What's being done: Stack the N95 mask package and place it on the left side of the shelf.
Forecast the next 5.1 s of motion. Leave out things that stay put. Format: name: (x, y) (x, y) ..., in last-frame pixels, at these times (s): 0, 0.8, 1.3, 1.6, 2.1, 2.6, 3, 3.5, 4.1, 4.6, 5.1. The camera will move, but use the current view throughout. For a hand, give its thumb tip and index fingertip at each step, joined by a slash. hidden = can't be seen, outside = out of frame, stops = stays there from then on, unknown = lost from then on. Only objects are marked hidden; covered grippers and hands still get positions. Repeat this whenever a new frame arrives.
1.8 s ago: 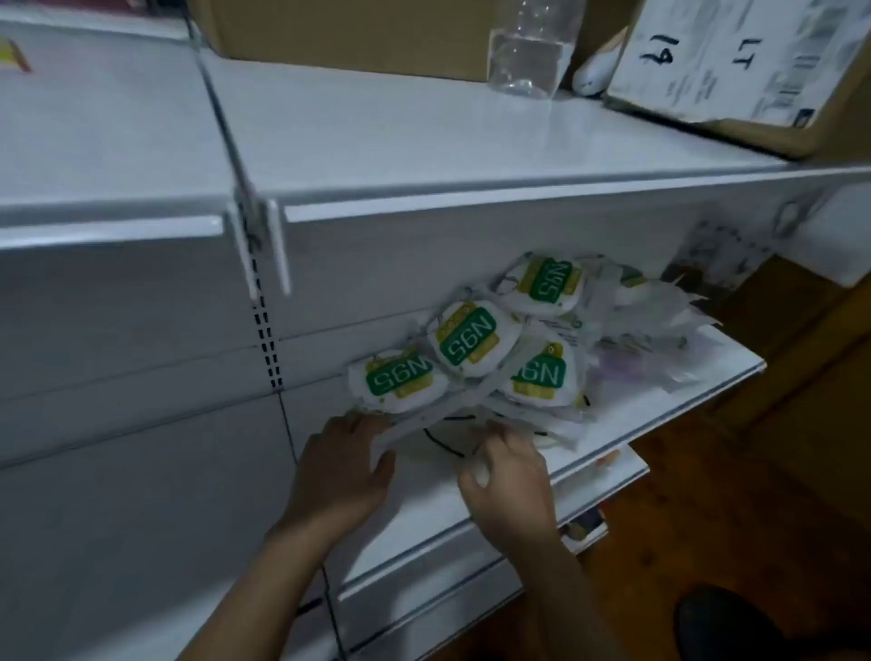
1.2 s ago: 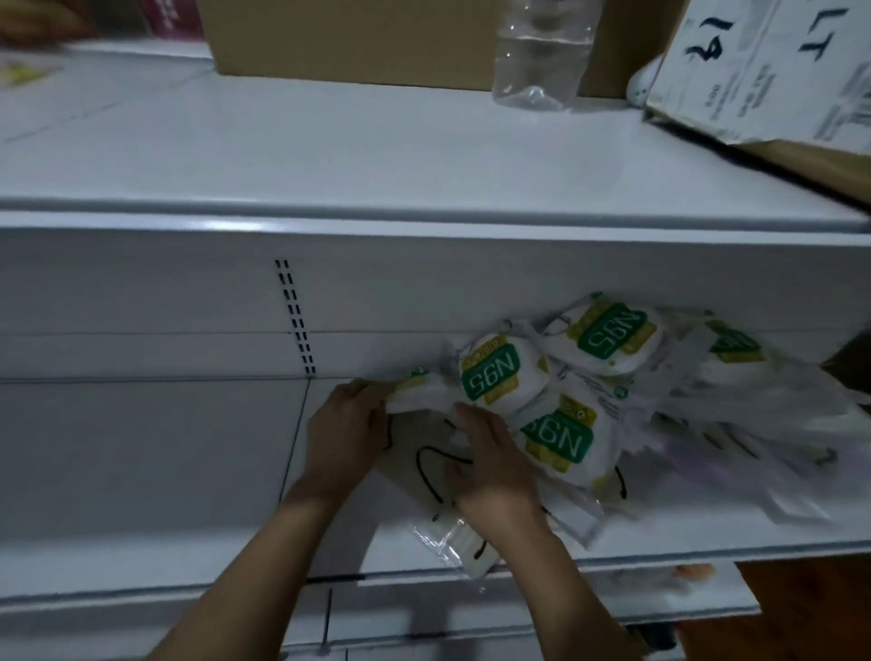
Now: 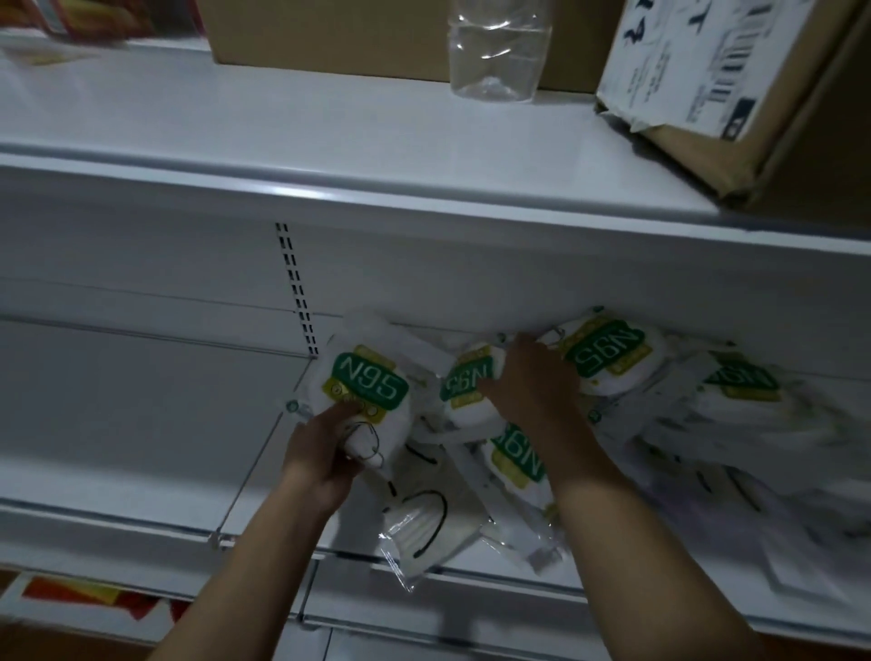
N95 mask package: (470, 382) (409, 403) (405, 398) (413, 397) (428, 402) hidden hidden hidden hidden hidden hidden
N95 mask package: (608, 350) (608, 350) (601, 350) (610, 350) (483, 339) (425, 414) (434, 438) (376, 468) (350, 418) (363, 407) (279, 399)
N95 mask package: (521, 461) (521, 461) (521, 461) (521, 461) (521, 461) (521, 461) (521, 461) (521, 461) (513, 443) (533, 452) (352, 392)
left hand: (362, 408)/(365, 397) (335, 341)/(393, 359) (384, 384)/(401, 379) (396, 384)/(407, 378) (401, 349)/(439, 358) (450, 469)/(460, 431) (468, 511)/(478, 461) (380, 533)/(380, 474) (331, 444)/(334, 406) (333, 422)/(335, 397) (280, 417)/(295, 392)
right hand: (477, 375)/(517, 353) (397, 349)/(370, 351) (568, 340)/(647, 333) (576, 368)/(663, 349) (506, 335)/(496, 271) (455, 390)/(455, 361) (507, 447)/(545, 386) (435, 470)/(472, 357) (460, 444)/(507, 414) (498, 468)/(598, 439) (331, 417)/(358, 342)

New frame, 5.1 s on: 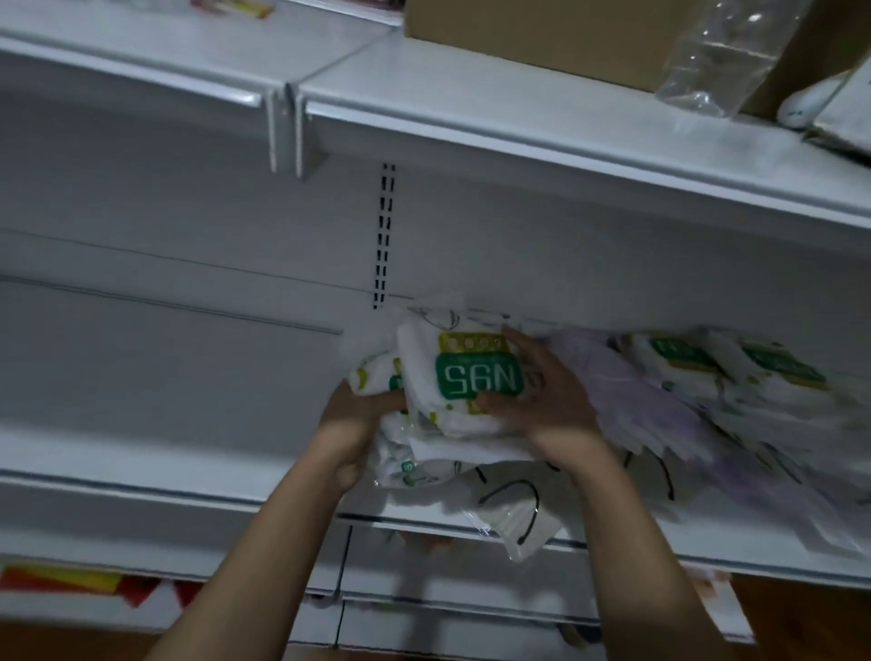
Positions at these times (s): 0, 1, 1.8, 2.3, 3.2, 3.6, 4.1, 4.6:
N95 mask package: (380, 380) (393, 415) (336, 434) hidden hidden hidden hidden hidden
N95 mask package: (471, 375) (487, 376) (407, 412) (236, 450) outside outside outside outside
left hand: (421, 397)/(415, 373) (428, 422)/(387, 414) (414, 443)/(393, 427) (185, 465)/(153, 418) outside outside outside outside
right hand: (474, 399)/(497, 328) (537, 340)/(541, 296) (437, 394)/(415, 380) (230, 455)/(238, 396) outside outside outside outside

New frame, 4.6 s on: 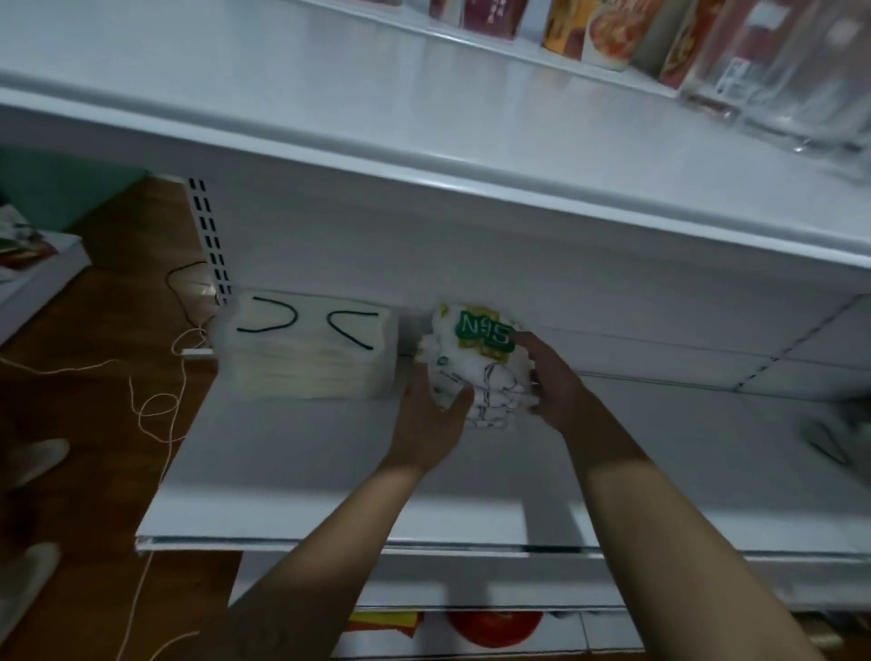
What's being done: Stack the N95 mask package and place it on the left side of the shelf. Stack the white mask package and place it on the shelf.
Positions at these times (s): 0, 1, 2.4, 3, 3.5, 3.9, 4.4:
white mask packet with black loops: outside outside outside outside outside outside (852, 498)
white mask packet with black loops: hidden hidden outside outside outside (857, 470) outside
left hand: (467, 387)/(434, 349) (656, 522)/(626, 469) outside outside outside outside outside/(870, 466)
right hand: (505, 338)/(493, 353) (719, 533)/(746, 479) outside outside outside outside outside

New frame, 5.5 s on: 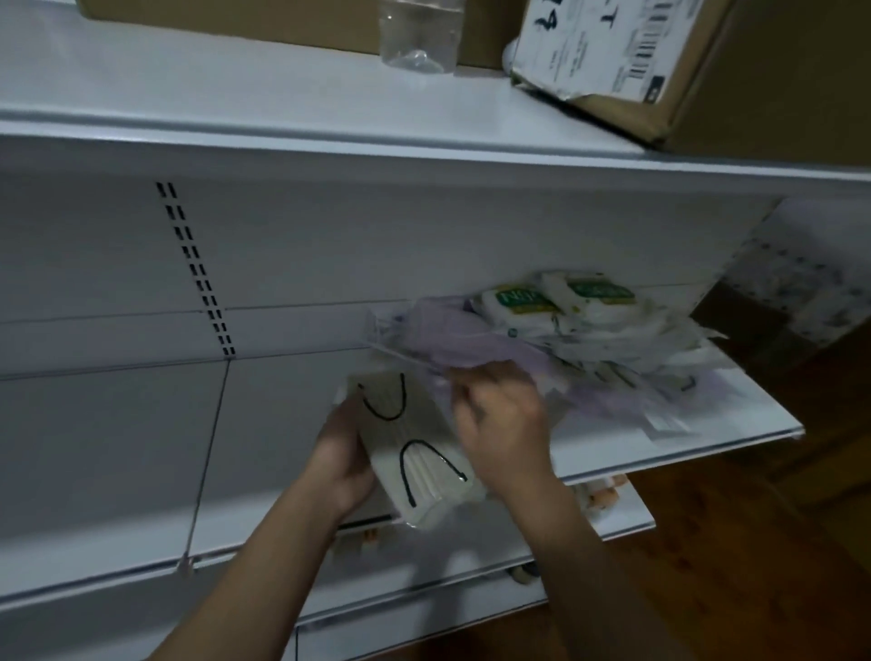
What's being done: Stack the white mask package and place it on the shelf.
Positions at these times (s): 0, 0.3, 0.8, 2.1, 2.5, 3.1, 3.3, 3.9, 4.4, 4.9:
white mask packet with black loops: (411, 443) (388, 448) (345, 415) outside outside stops
small stack of white patterned mask packets: (373, 393) (373, 393) (373, 393) (373, 393) (373, 393) (207, 373) (287, 380) (357, 425) (308, 401) (292, 412)
left hand: (375, 396)/(404, 394) (390, 449)/(392, 433) (351, 444)/(337, 407) outside outside (267, 405)/(246, 397) (298, 382)/(294, 386) (336, 449)/(319, 448) (328, 424)/(311, 407) (313, 444)/(282, 419)
right hand: (463, 384)/(453, 376) (434, 443)/(428, 438) (357, 432)/(354, 408) outside outside (328, 406)/(352, 387) (359, 434)/(373, 428) (390, 417)/(401, 371) (338, 403)/(339, 391) (304, 442)/(326, 409)

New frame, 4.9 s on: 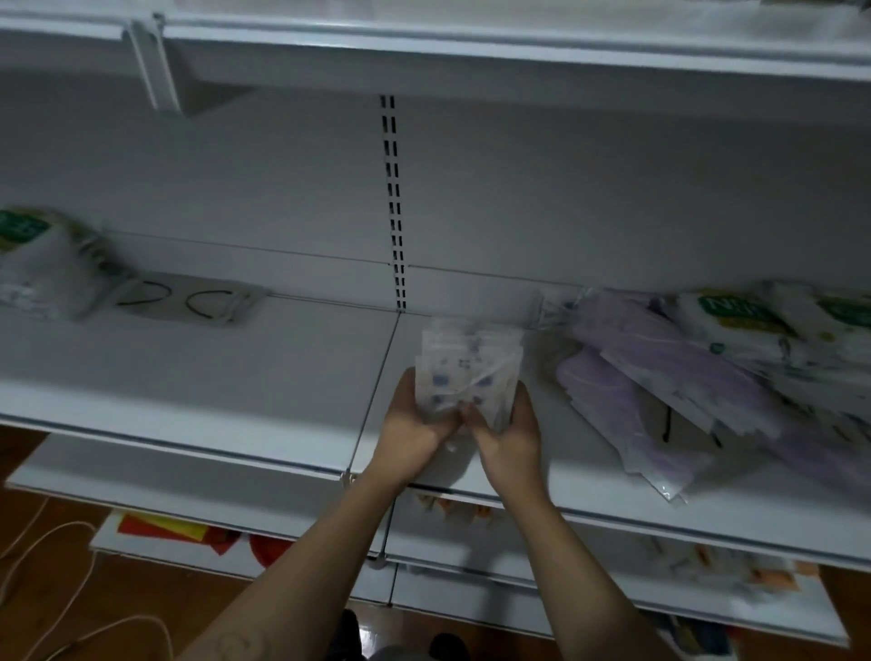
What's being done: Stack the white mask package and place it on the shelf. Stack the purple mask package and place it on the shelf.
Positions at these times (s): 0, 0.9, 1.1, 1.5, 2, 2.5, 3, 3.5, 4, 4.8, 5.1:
small stack of white patterned mask packets: (467, 375) (306, 353) (298, 337) (309, 315) stops
stack of purple mask packets: (660, 354) (660, 354) (660, 354) (660, 354) (660, 354) (660, 354) (641, 345) (635, 334) (497, 343) (404, 393) (369, 403)
left hand: (467, 411)/(443, 378) (290, 355)/(290, 341) (234, 339)/(222, 338) (263, 321)/(258, 314) (327, 340)/(323, 317) (558, 405)/(548, 387) (624, 331)/(613, 330) (640, 323)/(593, 308) (474, 337)/(457, 320) (338, 406)/(322, 372) (288, 388)/(270, 354)
right hand: (460, 406)/(484, 380) (333, 372)/(351, 356) (326, 341)/(354, 321) (342, 309)/(369, 307) (410, 350)/(433, 332) (630, 396)/(663, 362) (645, 415)/(657, 377) (697, 385)/(688, 357) (550, 342)/(589, 338) (403, 396)/(445, 365) (373, 407)/(407, 369)

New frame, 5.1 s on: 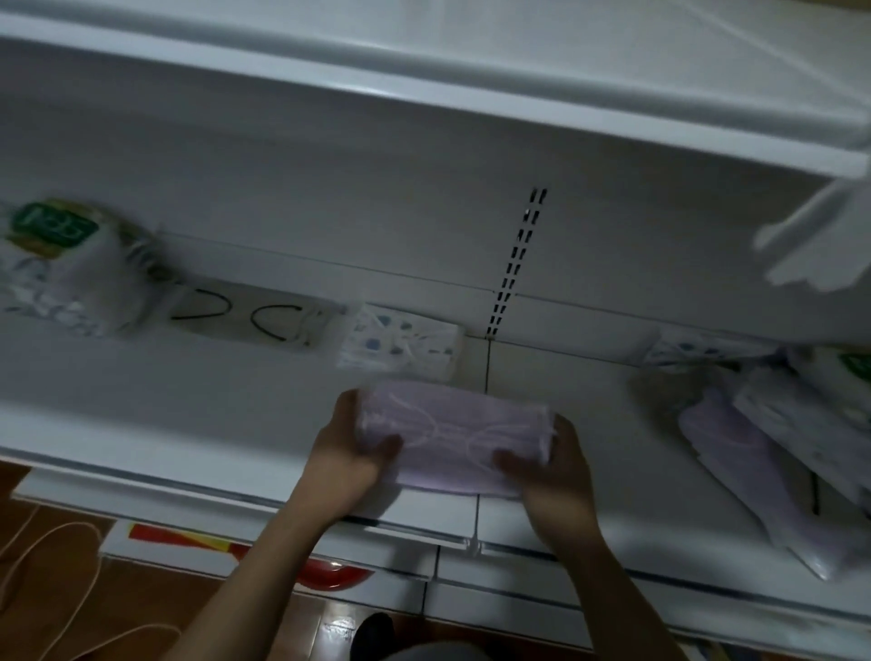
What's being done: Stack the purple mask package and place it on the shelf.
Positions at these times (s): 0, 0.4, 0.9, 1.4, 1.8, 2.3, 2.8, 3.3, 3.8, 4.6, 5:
stack of purple mask packets: (456, 439) (385, 429) (387, 428) (354, 418) stops
thick bunch of white patterned mask packets: (810, 429) (810, 429) (810, 429) (810, 429) (810, 429) (810, 429) (820, 426) (830, 429) (816, 427) (785, 385) (684, 372)
left hand: (396, 437)/(371, 394) (324, 439)/(297, 409) (342, 426)/(313, 395) (628, 435)/(608, 390) (740, 454)/(717, 437) (794, 470)/(790, 447) outside/(838, 422) outside/(828, 405) outside/(822, 407) (840, 395)/(798, 365) (709, 378)/(692, 337)
right hand: (492, 461)/(524, 417) (418, 443)/(452, 405) (417, 453)/(446, 410) (694, 464)/(714, 434) (789, 496)/(840, 473) (825, 467)/(852, 439) outside outside outside outside (820, 435)/(840, 420)

